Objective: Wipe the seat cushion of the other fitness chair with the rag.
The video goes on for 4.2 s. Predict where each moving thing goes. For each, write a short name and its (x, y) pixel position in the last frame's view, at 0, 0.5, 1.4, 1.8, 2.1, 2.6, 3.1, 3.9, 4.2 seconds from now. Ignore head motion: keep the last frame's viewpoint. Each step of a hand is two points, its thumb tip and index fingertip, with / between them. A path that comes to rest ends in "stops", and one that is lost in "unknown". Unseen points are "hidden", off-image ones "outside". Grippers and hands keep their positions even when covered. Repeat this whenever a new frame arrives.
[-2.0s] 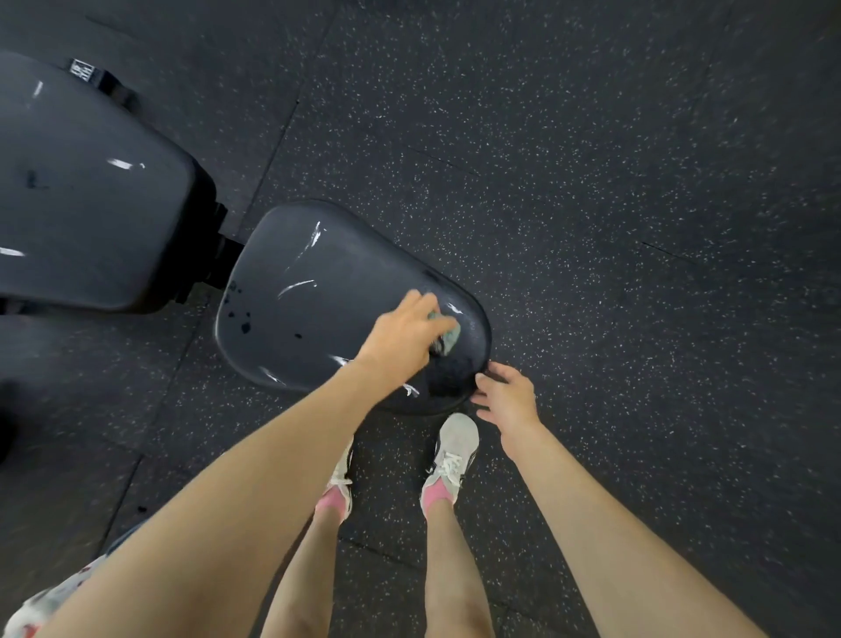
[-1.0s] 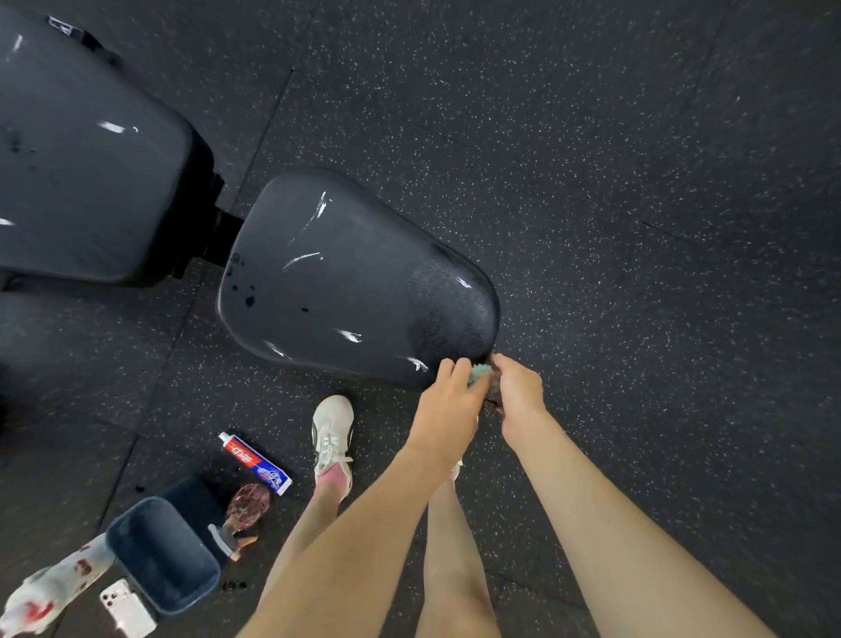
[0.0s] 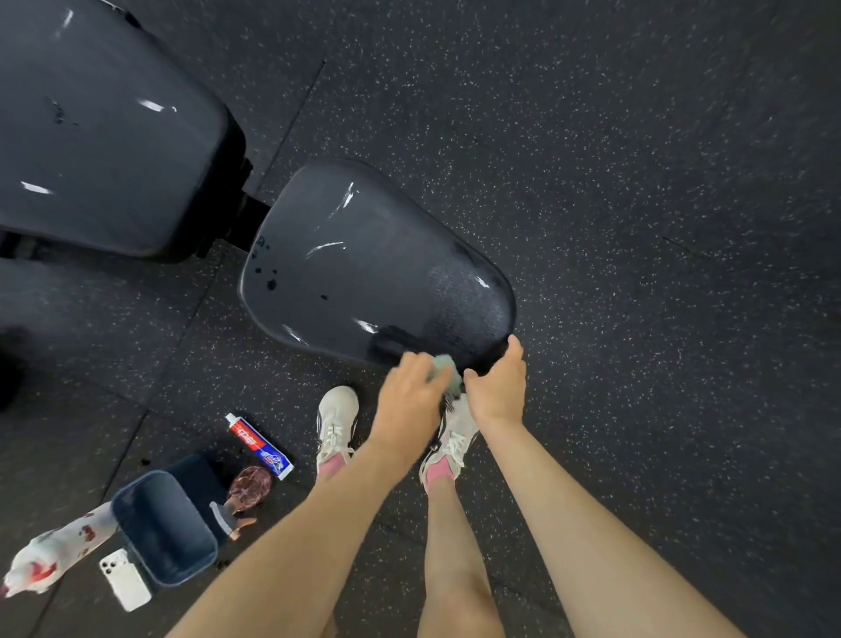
green scrubbing rag: (447, 372) (420, 298) (449, 249) (494, 259) (392, 209) (410, 249) (409, 278) (318, 280) (389, 332)
left hand: (414, 400)/(440, 374) (393, 328)/(416, 296) (412, 272)/(439, 245) (471, 269)/(492, 234) (364, 232)/(388, 199) (373, 282)/(400, 246) (376, 321)/(399, 278) (295, 311)/(306, 274) (376, 368)/(382, 336)
right hand: (473, 371)/(513, 335) (470, 346)/(518, 308) (473, 313)/(515, 268) (476, 296)/(511, 270) (465, 275)/(494, 255) (432, 297)/(466, 237) (418, 298)/(431, 250) (420, 330)/(424, 288) (419, 347)/(418, 317)

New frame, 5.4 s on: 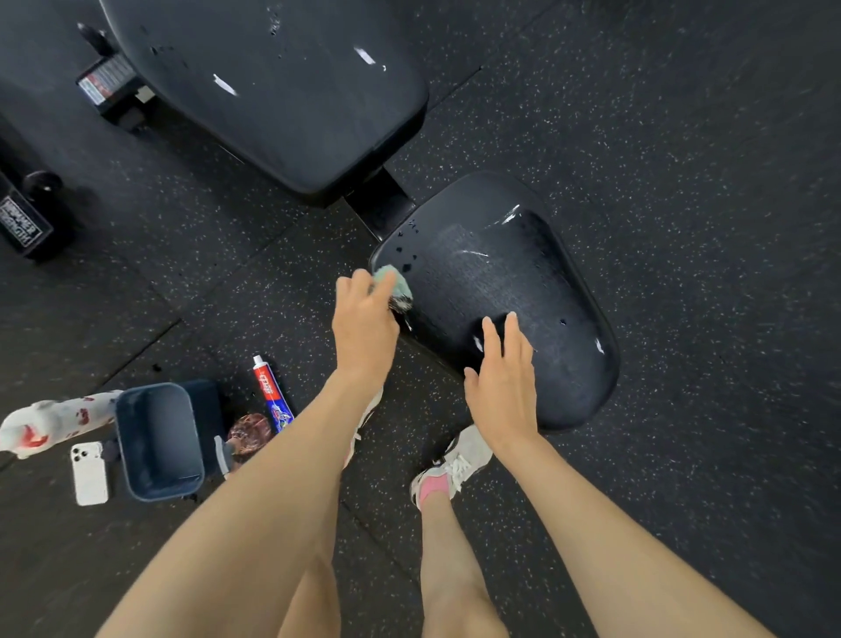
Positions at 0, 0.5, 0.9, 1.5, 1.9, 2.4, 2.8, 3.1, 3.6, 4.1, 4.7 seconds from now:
green scrubbing rag: (394, 288) (406, 243) (421, 272) (454, 276) (490, 264) (510, 195) (497, 196) (568, 237) (525, 208) (579, 328) (607, 339)
left hand: (373, 314)/(390, 283) (376, 257)/(402, 227) (381, 287)/(417, 267) (412, 277)/(451, 263) (449, 273)/(483, 256) (479, 209)/(505, 188) (461, 193)/(500, 183) (541, 232)/(570, 210) (493, 222)/(519, 195) (536, 325)/(579, 317) (572, 339)/(602, 329)
right hand: (472, 366)/(491, 317) (461, 347)/(494, 299) (453, 320)/(502, 288) (471, 306)/(539, 270) (475, 314)/(554, 275) (476, 309)/(566, 285) (509, 298)/(582, 276) (515, 303)/(581, 280) (604, 339)/(628, 316) (622, 379)/(631, 354) (612, 413)/(623, 370)

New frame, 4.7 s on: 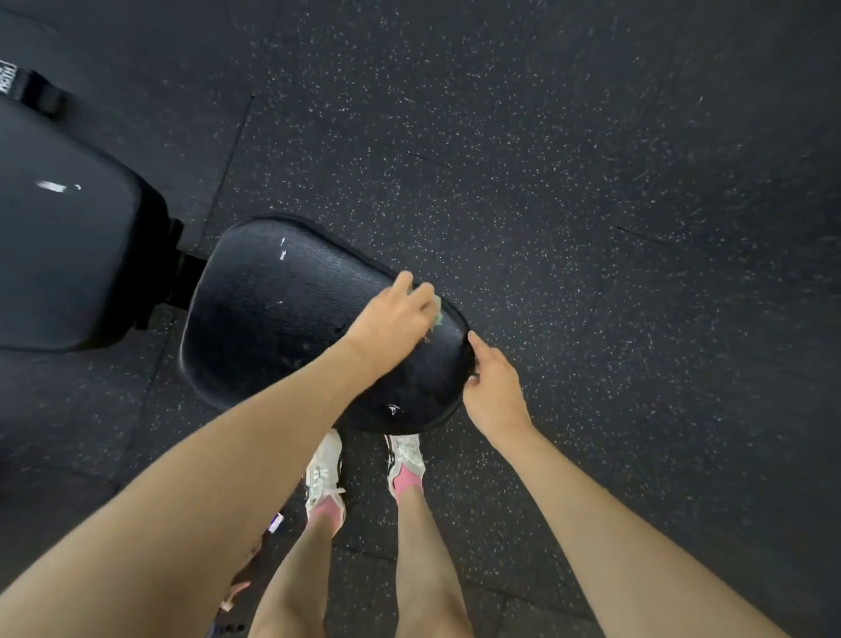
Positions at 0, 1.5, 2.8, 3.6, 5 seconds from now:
green scrubbing rag: (434, 313) (446, 309) (428, 438) (402, 422) (334, 409)
left hand: (403, 331)/(424, 307) (412, 316)/(440, 297) (387, 459)/(417, 432) (374, 445)/(398, 416) (299, 452)/(309, 432)
right hand: (478, 375)/(472, 327) (487, 397)/(472, 362) (454, 453)/(467, 396) (437, 450)/(448, 396) (422, 461)/(418, 401)

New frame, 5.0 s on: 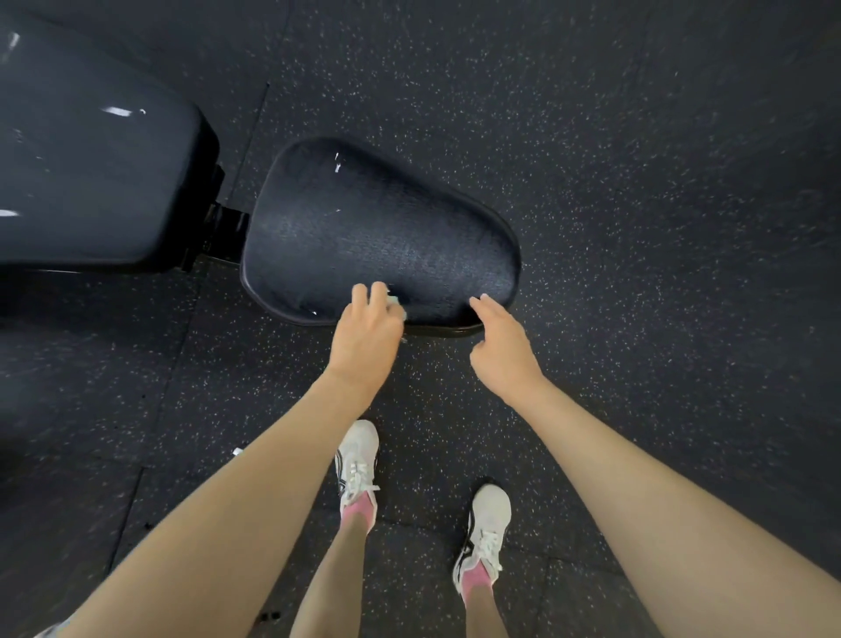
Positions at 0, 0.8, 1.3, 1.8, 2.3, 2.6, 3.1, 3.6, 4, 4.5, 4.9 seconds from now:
green scrubbing rag: (396, 306) (346, 278) (435, 331) (343, 295) (325, 297) (277, 321) (388, 359) (441, 340) (341, 306) (409, 308) (322, 200)
left hand: (363, 352)/(373, 329) (318, 287)/(328, 270) (410, 321)/(421, 303) (320, 336)/(327, 325) (298, 323)/(315, 291) (251, 350)/(272, 316) (378, 397)/(381, 355) (429, 369)/(436, 341) (330, 337)/(326, 302) (385, 348)/(397, 315) (293, 208)/(307, 184)
right hand: (486, 346)/(476, 293) (426, 341)/(427, 279) (455, 340)/(452, 281) (421, 343)/(424, 284) (420, 345)/(420, 290) (409, 338)/(413, 287) (438, 334)/(431, 288) (470, 351)/(469, 305) (473, 348)/(469, 300) (451, 318)/(449, 275) (392, 266)/(411, 229)

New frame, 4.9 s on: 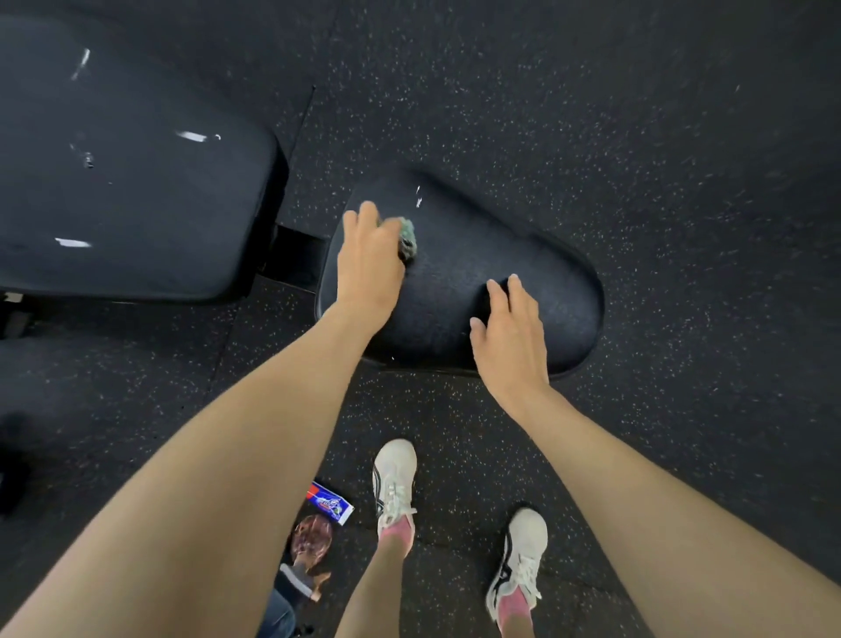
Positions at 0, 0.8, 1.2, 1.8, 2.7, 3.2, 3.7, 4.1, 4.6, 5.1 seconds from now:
green scrubbing rag: (405, 239) (397, 215) (432, 216) (420, 214) (416, 190) (407, 232) (423, 234) (454, 249) (465, 256) (467, 266)
left hand: (375, 249)/(389, 222) (371, 228)/(386, 200) (403, 220)/(429, 202) (387, 219)/(414, 198) (387, 187)/(405, 176) (407, 236)/(404, 216) (407, 237)/(435, 237) (434, 242)/(459, 240) (433, 240)/(440, 235) (438, 255)/(445, 251)
right hand: (478, 314)/(497, 274) (451, 291)/(497, 222) (452, 294)/(496, 223) (452, 297)/(495, 224) (452, 295)/(496, 225) (451, 295)/(496, 224) (461, 251)/(442, 199) (469, 261)/(472, 229) (482, 261)/(487, 240) (481, 287)/(484, 252)

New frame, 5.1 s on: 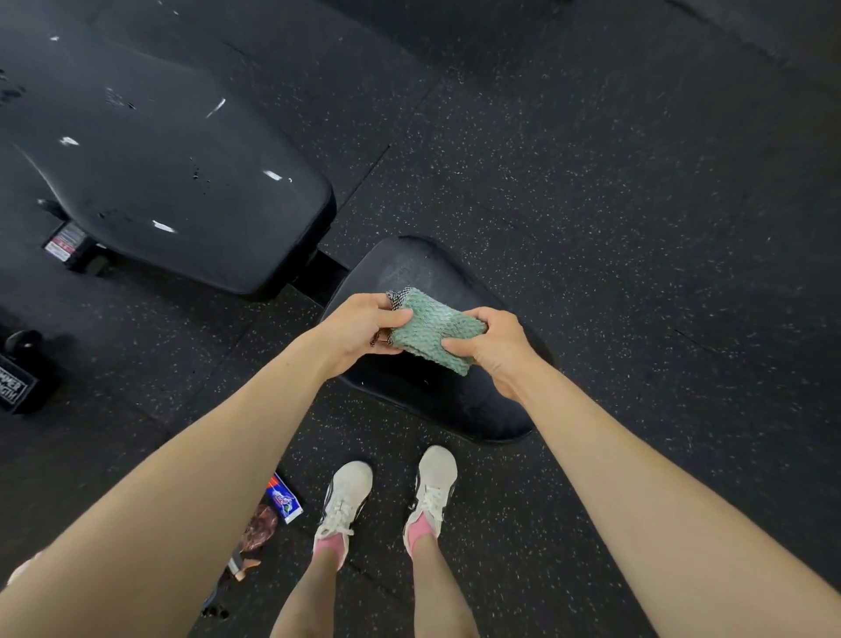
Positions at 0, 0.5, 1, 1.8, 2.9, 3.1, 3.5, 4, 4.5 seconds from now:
green scrubbing rag: (432, 329) (428, 342) (443, 343) (423, 246) (425, 237) (378, 237) (394, 265) (358, 289) (348, 327)
left hand: (411, 314)/(420, 313) (408, 335)/(402, 321) (429, 384)/(435, 342) (399, 252)/(415, 232) (403, 236)/(419, 221) (357, 244)/(374, 226) (366, 275)/(390, 267) (331, 294)/(357, 291) (324, 340)/(348, 327)
right hand: (438, 348)/(449, 323) (435, 344)/(443, 348) (439, 332)/(436, 331) (443, 307)/(472, 274) (451, 335)/(494, 297) (447, 332)/(492, 295) (438, 324)/(485, 288) (406, 325)/(451, 277) (415, 325)/(451, 285)

